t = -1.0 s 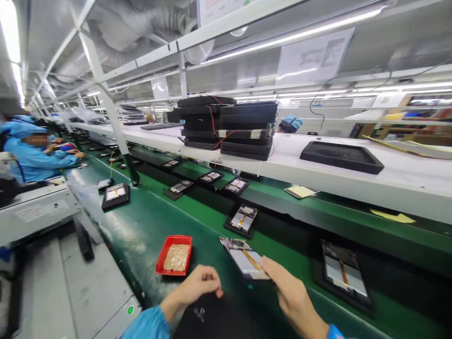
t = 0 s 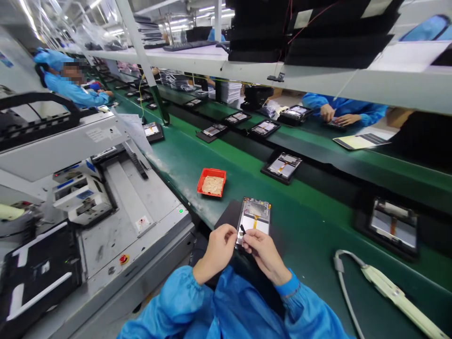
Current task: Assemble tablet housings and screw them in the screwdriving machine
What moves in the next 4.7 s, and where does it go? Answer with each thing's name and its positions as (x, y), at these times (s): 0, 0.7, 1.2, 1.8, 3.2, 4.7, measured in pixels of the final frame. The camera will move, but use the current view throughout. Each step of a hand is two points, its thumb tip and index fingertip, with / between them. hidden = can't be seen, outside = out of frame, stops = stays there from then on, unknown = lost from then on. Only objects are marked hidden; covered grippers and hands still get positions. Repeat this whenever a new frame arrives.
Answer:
open tablet with orange ribbon cable: (254, 221) (254, 221) (254, 221) (254, 221) (255, 223) (89, 259)
open tablet with orange ribbon cable: hidden hidden hidden (134, 198) (134, 198) (115, 198)
left hand: (236, 232)/(238, 234) (236, 234)/(242, 239) (234, 234)/(238, 236) (212, 181)/(211, 183) (239, 261)/(250, 252) (80, 290)/(92, 284)
right hand: (243, 235)/(245, 237) (241, 235)/(240, 242) (236, 234)/(237, 240) (266, 237)/(270, 237) (266, 258)/(257, 248) (115, 205)/(113, 195)

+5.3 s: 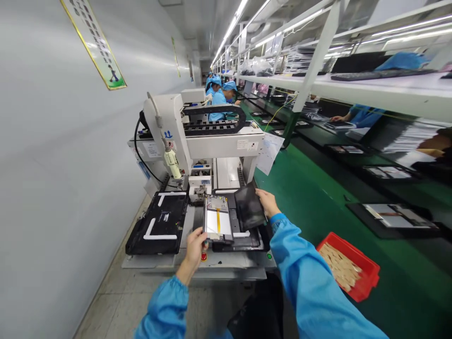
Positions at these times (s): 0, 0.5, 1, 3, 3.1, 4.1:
open tablet with orange ribbon cable: (218, 218) (251, 231) hidden hidden hidden hidden
open tablet with orange ribbon cable: (249, 206) (326, 233) hidden (439, 294) outside outside
left hand: (210, 233)/(210, 234) (219, 229)/(222, 223) (265, 287)/(274, 275) (383, 283)/(360, 258) (401, 274)/(383, 253) unknown
right hand: (256, 190)/(253, 189) (340, 219)/(335, 210) unknown

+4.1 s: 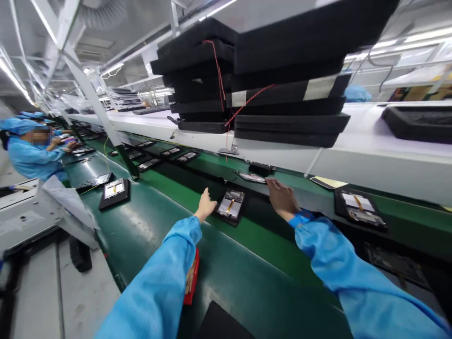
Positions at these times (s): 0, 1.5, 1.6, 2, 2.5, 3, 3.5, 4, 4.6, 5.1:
open tablet with orange ribbon cable: (255, 178) outside outside outside outside outside outside outside outside outside
right hand: (271, 188)/(264, 182) outside outside outside outside outside outside outside outside outside

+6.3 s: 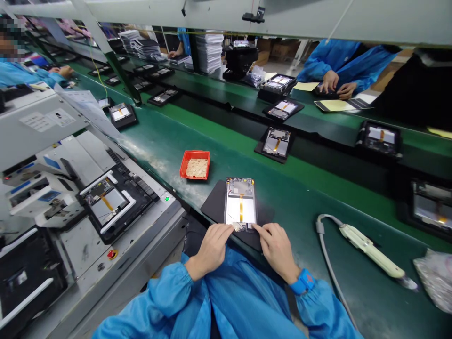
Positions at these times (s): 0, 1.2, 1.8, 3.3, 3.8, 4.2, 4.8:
open tablet with orange ribbon cable: (105, 201) (105, 201) (105, 201) (124, 175) (134, 158) (158, 157) (235, 188)
open tablet with orange ribbon cable: (241, 203) (239, 204) (238, 204) (35, 210) (63, 196) (45, 193) (45, 193)
left hand: (224, 240)/(237, 227) (225, 209)/(224, 203) (228, 207)/(227, 202) (72, 213)/(82, 214) (90, 199)/(97, 205) (129, 222)/(137, 212) (177, 209)/(181, 200)
right hand: (261, 234)/(251, 224) (258, 218)/(255, 210) (258, 217)/(254, 210) (111, 160)/(113, 160) (129, 145)/(128, 144) (155, 141)/(152, 143) (240, 170)/(238, 165)

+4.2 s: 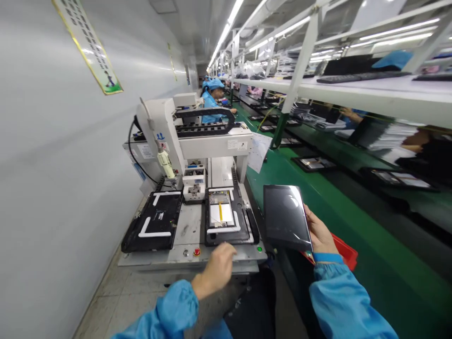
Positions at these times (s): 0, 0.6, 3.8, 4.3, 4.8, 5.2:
open tablet with orange ribbon cable: (287, 218) outside hidden hidden hidden outside
left hand: (230, 253)/(239, 250) (272, 285)/(279, 277) unknown
right hand: (299, 205)/(292, 203) outside unknown

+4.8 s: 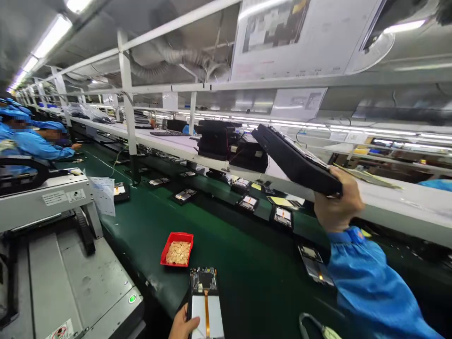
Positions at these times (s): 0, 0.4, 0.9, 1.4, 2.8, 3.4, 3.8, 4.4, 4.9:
open tablet with orange ribbon cable: hidden (203, 311) (203, 314) (250, 322) (217, 314) (211, 306) (208, 305) (246, 229) (243, 231)
open tablet with orange ribbon cable: (300, 149) (308, 227) (281, 304) (281, 313) (338, 285) (330, 313) (298, 308) (260, 305) (227, 302)
black foam tray: (299, 156) (308, 240) (278, 313) (279, 323) (257, 235) (243, 232) stops
black foam tray: (295, 167) (302, 258) (277, 329) stops
right hand: (318, 184)/(331, 169) (346, 288)/(364, 273) outside (292, 333)/(297, 335) (346, 303)/(339, 293) (340, 329)/(337, 318) (309, 322)/(306, 310) unknown

